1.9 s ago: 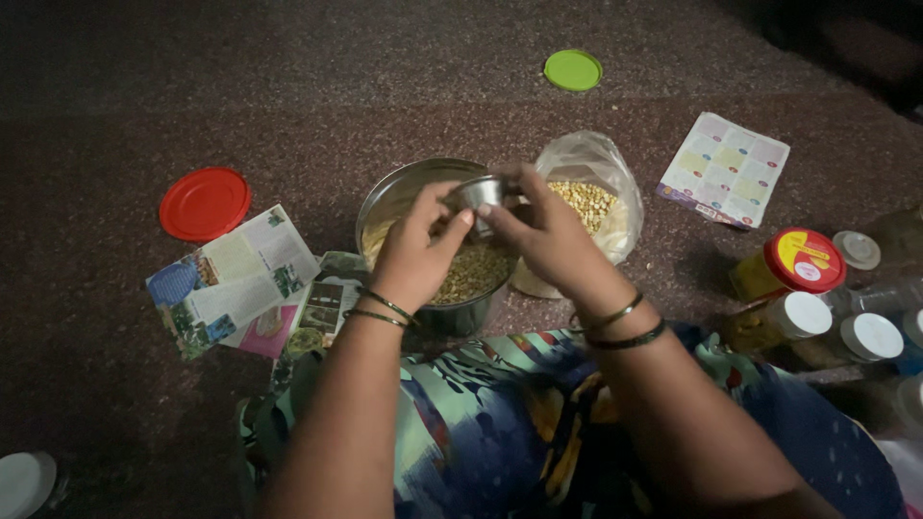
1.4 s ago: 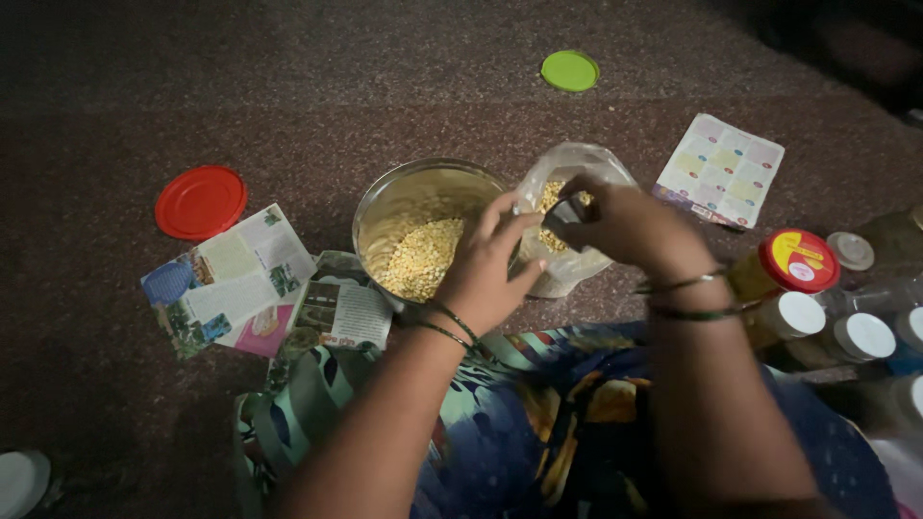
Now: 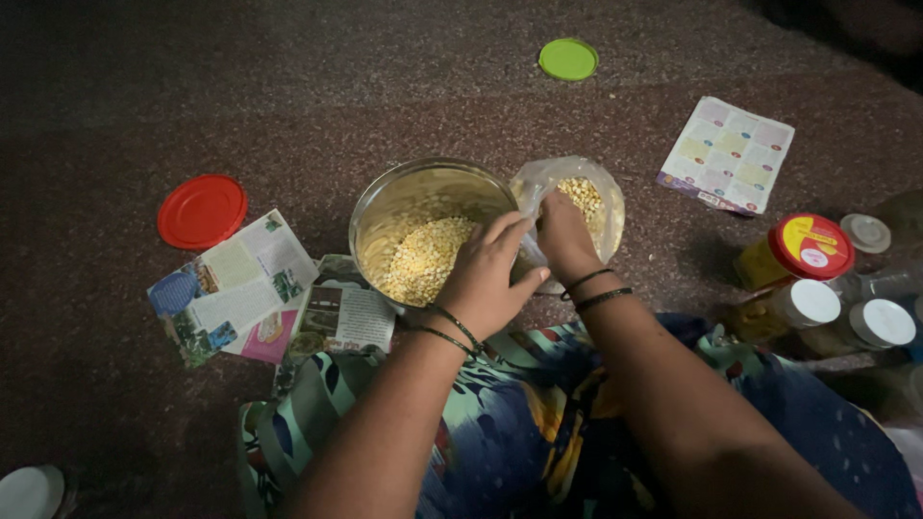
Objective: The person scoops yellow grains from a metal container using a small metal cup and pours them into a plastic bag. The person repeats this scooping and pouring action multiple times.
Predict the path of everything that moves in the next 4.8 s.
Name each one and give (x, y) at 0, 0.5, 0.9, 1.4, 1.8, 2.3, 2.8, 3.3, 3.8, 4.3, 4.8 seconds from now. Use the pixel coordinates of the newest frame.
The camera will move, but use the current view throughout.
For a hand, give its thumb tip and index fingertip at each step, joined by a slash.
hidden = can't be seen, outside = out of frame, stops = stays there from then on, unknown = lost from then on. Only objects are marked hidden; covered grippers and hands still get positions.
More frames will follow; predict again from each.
small steel cup: hidden (547, 193) (570, 188) (512, 199) (446, 239) (443, 245) (446, 240) (567, 203) (552, 211) (559, 200) (559, 202)
clear plastic bag of yellow grains: (574, 216) (569, 218) (527, 229) (527, 229) (527, 229) (527, 229) (527, 229) (527, 229) (527, 229) (539, 225) (547, 216)
left hand: (541, 274)/(527, 220) (532, 259)/(516, 203) (507, 241)/(492, 192) (484, 232)/(470, 183) (429, 230)/(424, 230) (425, 225)/(416, 230) (426, 217)/(421, 224) (504, 239)/(490, 207) (531, 262)/(528, 223) (559, 314)/(575, 299) (564, 291)/(570, 259)
right hand: (536, 215)/(540, 201) (533, 209)/(549, 164) (557, 215)/(569, 152) (508, 232)/(504, 158) (448, 233)/(456, 179) (445, 221)/(449, 197) (454, 214)/(452, 201) (550, 200)/(550, 173) (543, 227)/(546, 197) (549, 200)/(560, 172) (547, 207)/(554, 179)

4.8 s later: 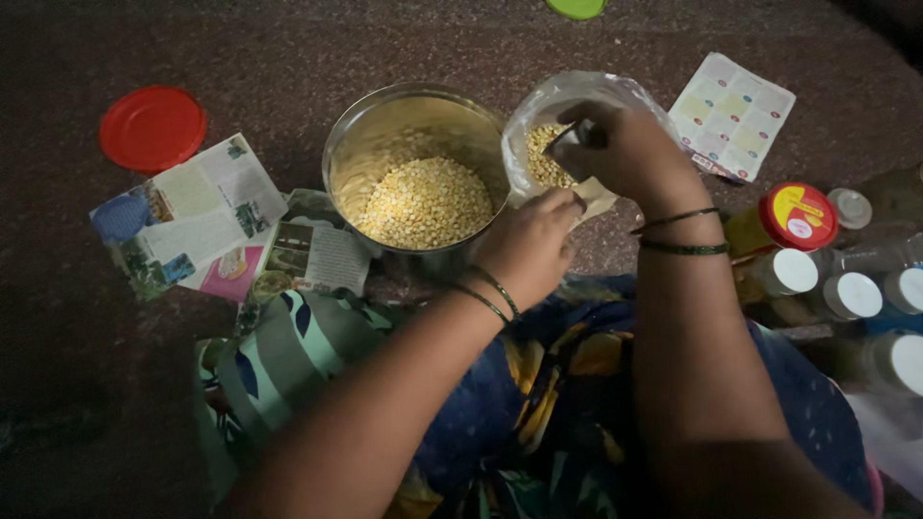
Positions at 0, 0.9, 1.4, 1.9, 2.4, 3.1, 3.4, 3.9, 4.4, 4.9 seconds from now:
small steel cup: (571, 150) (581, 160) (590, 129) hidden hidden hidden (583, 161) (622, 193) (532, 174) (459, 168)
clear plastic bag of yellow grains: (570, 156) (567, 157) (579, 156) (590, 158) (577, 163) (577, 166) (581, 183) (585, 198) (548, 216) (548, 216)
left hand: (567, 244)/(578, 212) (576, 239)/(574, 203) (560, 229)/(567, 203) (558, 218)/(559, 214) (566, 223)/(569, 218) (543, 221)/(556, 177) (536, 212)/(549, 175) (533, 217)/(537, 167) (506, 209)/(494, 165) (432, 161)/(424, 159)
right hand: (559, 154)/(567, 125) (578, 140)/(585, 128) (577, 117)/(592, 117) (553, 186)/(562, 181) (548, 168)/(559, 170) (557, 166)/(565, 154) (559, 175)/(578, 144) (595, 222)/(624, 162) (523, 195)/(541, 118) (433, 137)/(462, 85)

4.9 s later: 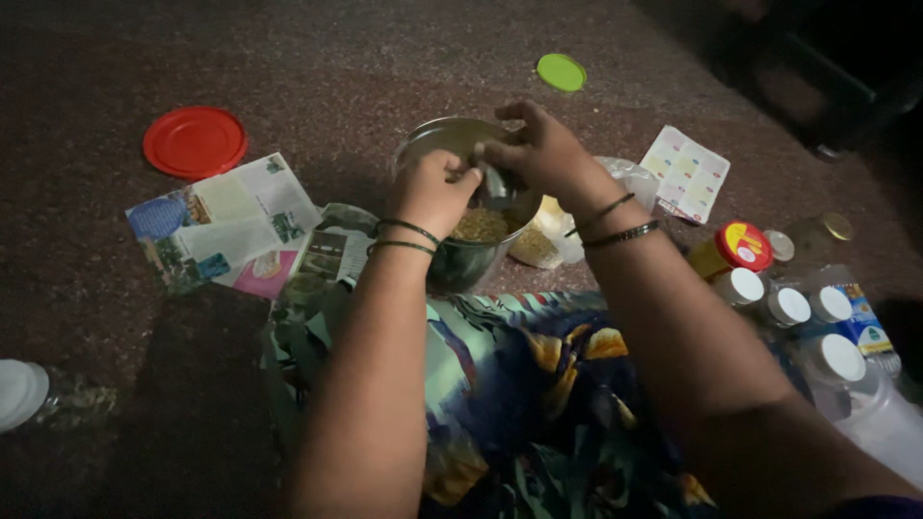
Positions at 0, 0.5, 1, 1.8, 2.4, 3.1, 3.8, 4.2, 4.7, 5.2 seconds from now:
small steel cup: (496, 180) (500, 164) (627, 181) hidden hidden hidden hidden hidden hidden hidden
clear plastic bag of yellow grains: (562, 223) (562, 223) (562, 223) (588, 195) (596, 212) (587, 211) (561, 235) (565, 245) (566, 236) (592, 240)
left hand: (478, 172)/(466, 172) (482, 165)/(478, 170) (518, 175)/(516, 163) (566, 219)/(576, 198) (560, 211)/(570, 185) (563, 199)/(559, 194) (524, 184)/(534, 192) (624, 201)/(614, 176) (594, 303)/(589, 263) (584, 229)/(582, 217)
right hand: (482, 152)/(499, 116) (485, 131)/(493, 122) (641, 181)/(624, 153) (555, 222)/(559, 222) (549, 228)/(551, 210) (594, 218)/(619, 163) (601, 197)/(595, 201) (594, 198)/(591, 193) (585, 180)/(583, 183) (595, 211)/(625, 193)

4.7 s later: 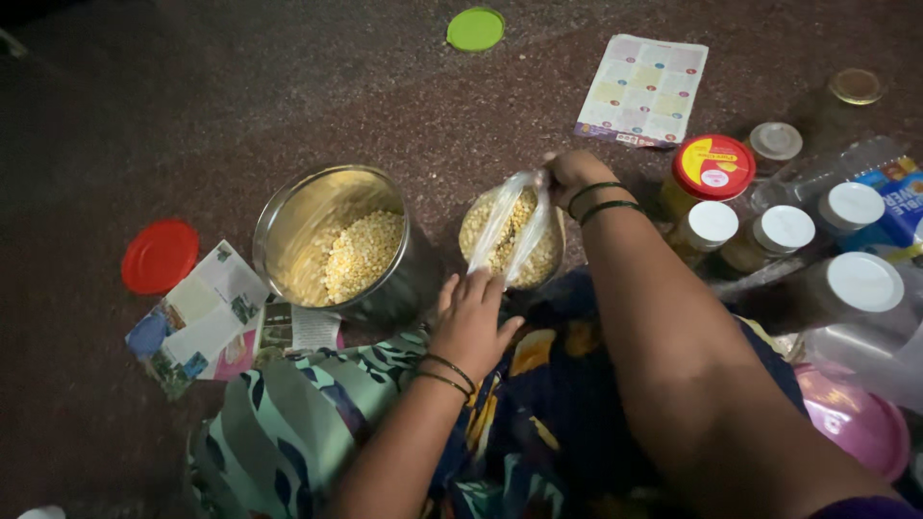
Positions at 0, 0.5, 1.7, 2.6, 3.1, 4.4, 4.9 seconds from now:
small steel cup: hidden hidden hidden hidden (505, 230) (455, 213) (368, 253)
clear plastic bag of yellow grains: (512, 234) (527, 236) (519, 236) (523, 255) (530, 245) (483, 269) (483, 269)
left hand: (518, 315)/(502, 274) (492, 237)/(493, 222) (446, 234)/(453, 233) (499, 268)/(471, 235) (509, 272)/(477, 225) (407, 293)/(406, 280) (356, 261)/(349, 239)
right hand: (541, 154)/(539, 158) (528, 199)/(564, 164) (565, 178)/(579, 181) (513, 217)/(514, 209) (509, 255)/(504, 214) (459, 239)/(450, 178) (353, 249)/(350, 196)

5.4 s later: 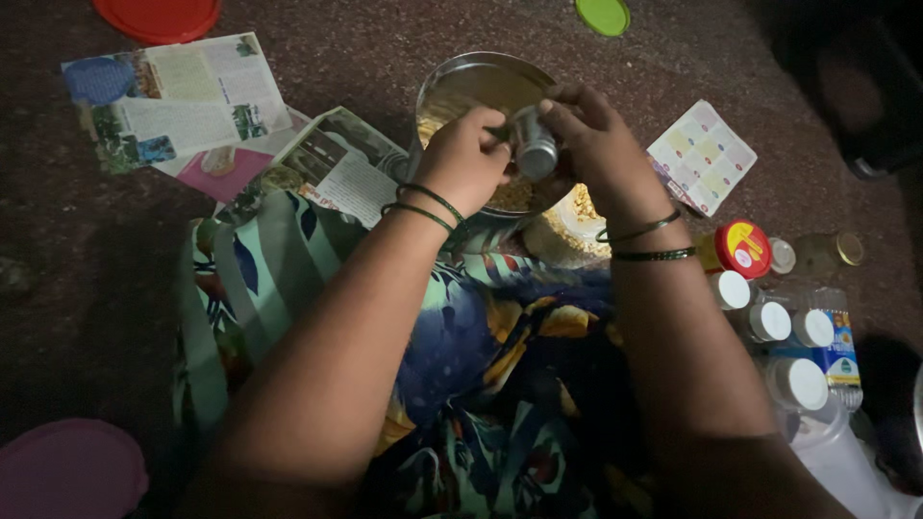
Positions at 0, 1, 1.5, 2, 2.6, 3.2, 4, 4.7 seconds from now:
small steel cup: (534, 144) hidden hidden (586, 187) (636, 186) (599, 151) (549, 164) (622, 155)
clear plastic bag of yellow grains: (568, 226) (621, 210) (626, 205) (627, 203) (638, 208) (621, 223) stops
left hand: (505, 149)/(502, 122) (582, 275)/(593, 217) (586, 272)/(598, 220) (584, 272)/(595, 218) (613, 265)/(629, 208) (566, 191)/(560, 130) (549, 146)/(524, 138) (607, 179)/(601, 132)
right hand: (549, 105)/(545, 99) (597, 217)/(603, 197) (584, 215)/(596, 203) (571, 207)/(594, 164) (621, 206)/(642, 159) (588, 181)/(607, 112) (560, 122)/(573, 101) (641, 126)/(626, 124)

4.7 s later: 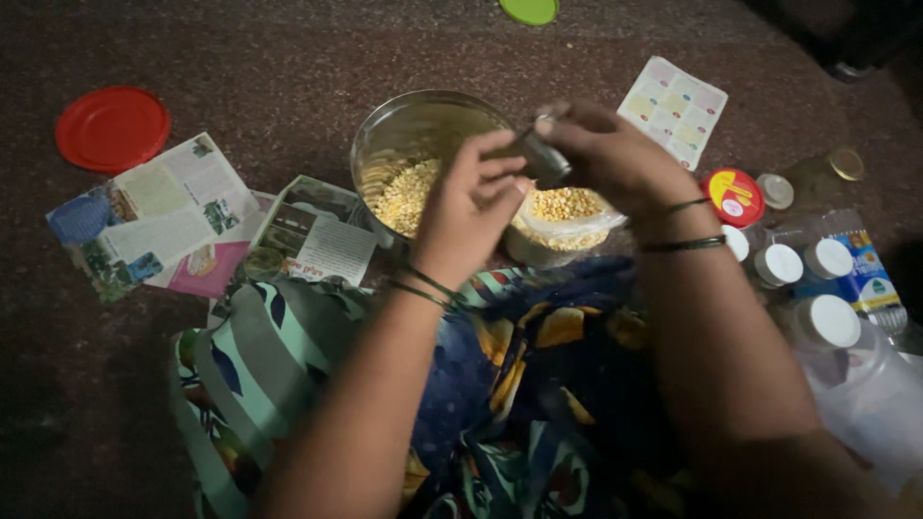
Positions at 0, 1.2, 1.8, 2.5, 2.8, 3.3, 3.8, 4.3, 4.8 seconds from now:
small steel cup: (542, 157) (543, 183) (544, 184) (580, 165) (527, 161) (482, 180) (486, 173) (575, 153) (570, 198)
clear plastic bag of yellow grains: (562, 221) (579, 195) (582, 198) (609, 211) (609, 211) (609, 211) (609, 211) (609, 211) (581, 199)
left hand: (525, 189)/(510, 143) (557, 280)/(533, 215) (560, 278)/(538, 213) (546, 213)/(535, 155) (509, 199)/(497, 149) (479, 172)/(453, 152) (475, 162)/(454, 163) (565, 214)/(554, 153) (565, 281)/(563, 223)
right hand: (549, 127)/(539, 125) (532, 203)/(547, 165) (538, 204)/(553, 167) (562, 188)/(588, 130) (519, 185)/(530, 120) (487, 150)/(500, 112) (494, 135)/(494, 126) (588, 126)/(573, 119) (565, 211)/(568, 188)

